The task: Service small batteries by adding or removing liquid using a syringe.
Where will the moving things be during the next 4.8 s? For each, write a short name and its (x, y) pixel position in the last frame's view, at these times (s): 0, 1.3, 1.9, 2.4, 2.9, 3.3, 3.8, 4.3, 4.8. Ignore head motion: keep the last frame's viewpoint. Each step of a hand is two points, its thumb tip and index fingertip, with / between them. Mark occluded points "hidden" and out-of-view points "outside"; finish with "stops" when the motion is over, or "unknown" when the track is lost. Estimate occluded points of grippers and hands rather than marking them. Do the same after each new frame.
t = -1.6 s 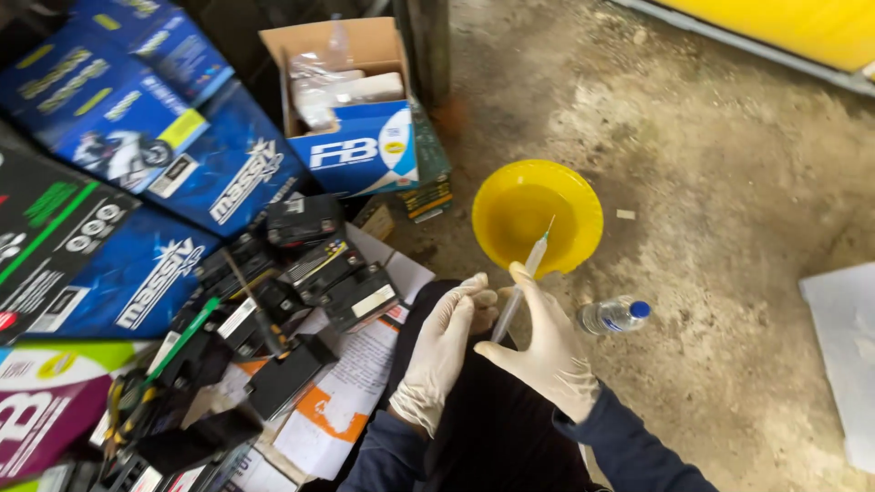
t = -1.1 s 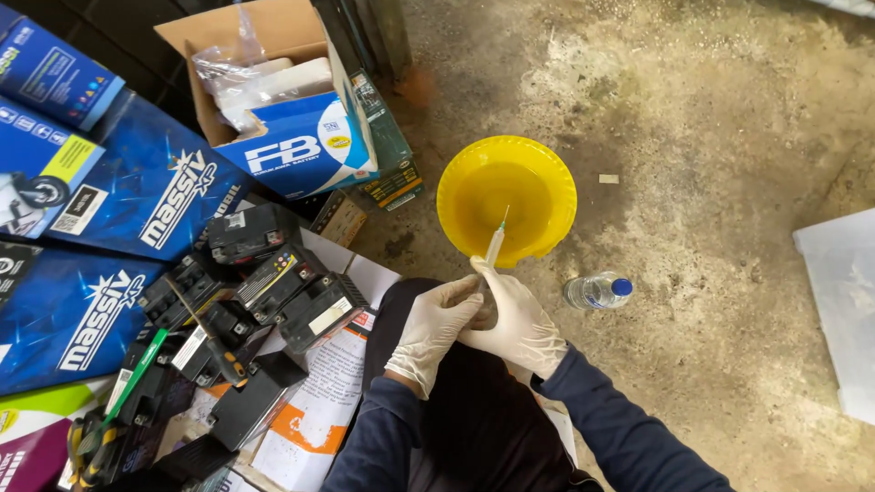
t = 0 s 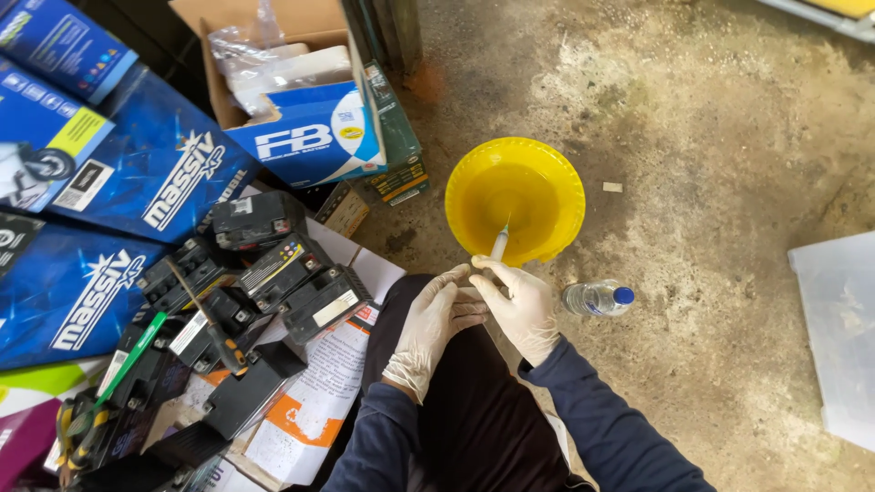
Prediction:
clear plastic syringe with needle: (496, 254) outside outside outside outside outside outside outside outside
left hand: (451, 284)/(463, 269) outside outside outside outside outside outside outside outside
right hand: (469, 275)/(471, 261) outside outside outside outside outside outside outside outside

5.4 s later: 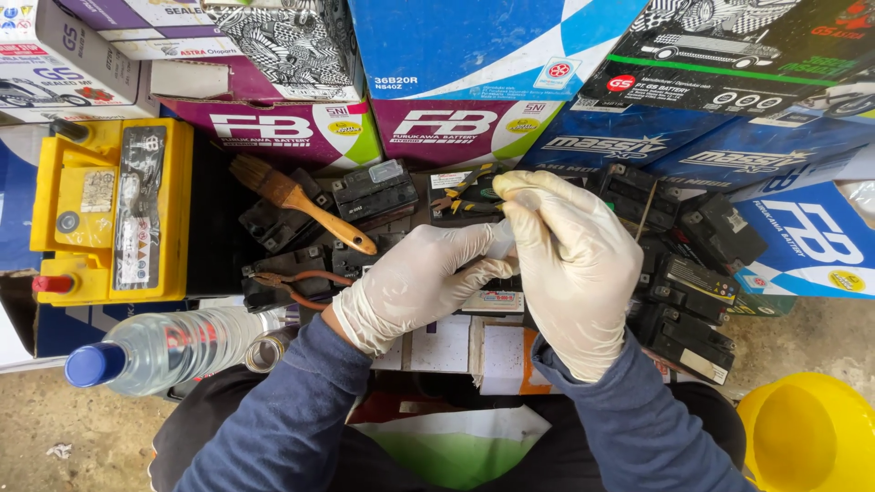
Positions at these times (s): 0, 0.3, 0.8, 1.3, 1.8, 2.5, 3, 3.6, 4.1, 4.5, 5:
clear plastic syringe with needle: (502, 236) (497, 234) (495, 232) (522, 221) (526, 220) outside outside outside outside (802, 477) (794, 469)
left hand: (504, 266)/(521, 247) (497, 266)/(512, 248) (493, 220)/(499, 244) (508, 241)/(538, 243) (512, 239)/(529, 241) outside outside outside (795, 491)/outside (782, 465)/(795, 451) (779, 468)/(788, 441)
right hand: (514, 197)/(503, 192) (512, 195)/(499, 185) (508, 197)/(488, 192) (534, 177)/(512, 172) (537, 180)/(530, 157) outside/(807, 467) outside outside/(851, 484) outside/(821, 470) (762, 474)/(796, 453) (760, 460)/(781, 450)

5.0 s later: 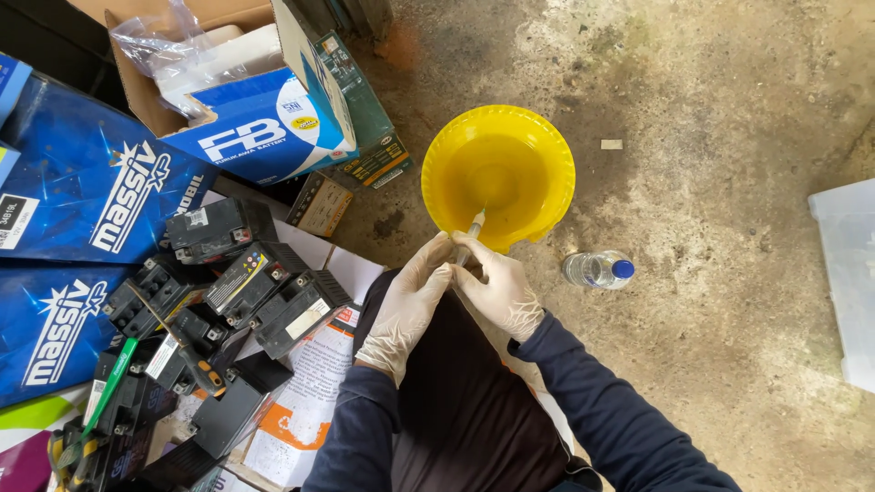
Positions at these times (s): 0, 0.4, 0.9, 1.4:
clear plastic syringe with needle: (470, 238) (475, 239) (199, 428) outside
left hand: (448, 266)/(443, 232) (421, 295)/(420, 265) outside/(223, 490) outside
right hand: (448, 268)/(452, 240) (456, 269)/(451, 251) (250, 480)/(204, 465) outside

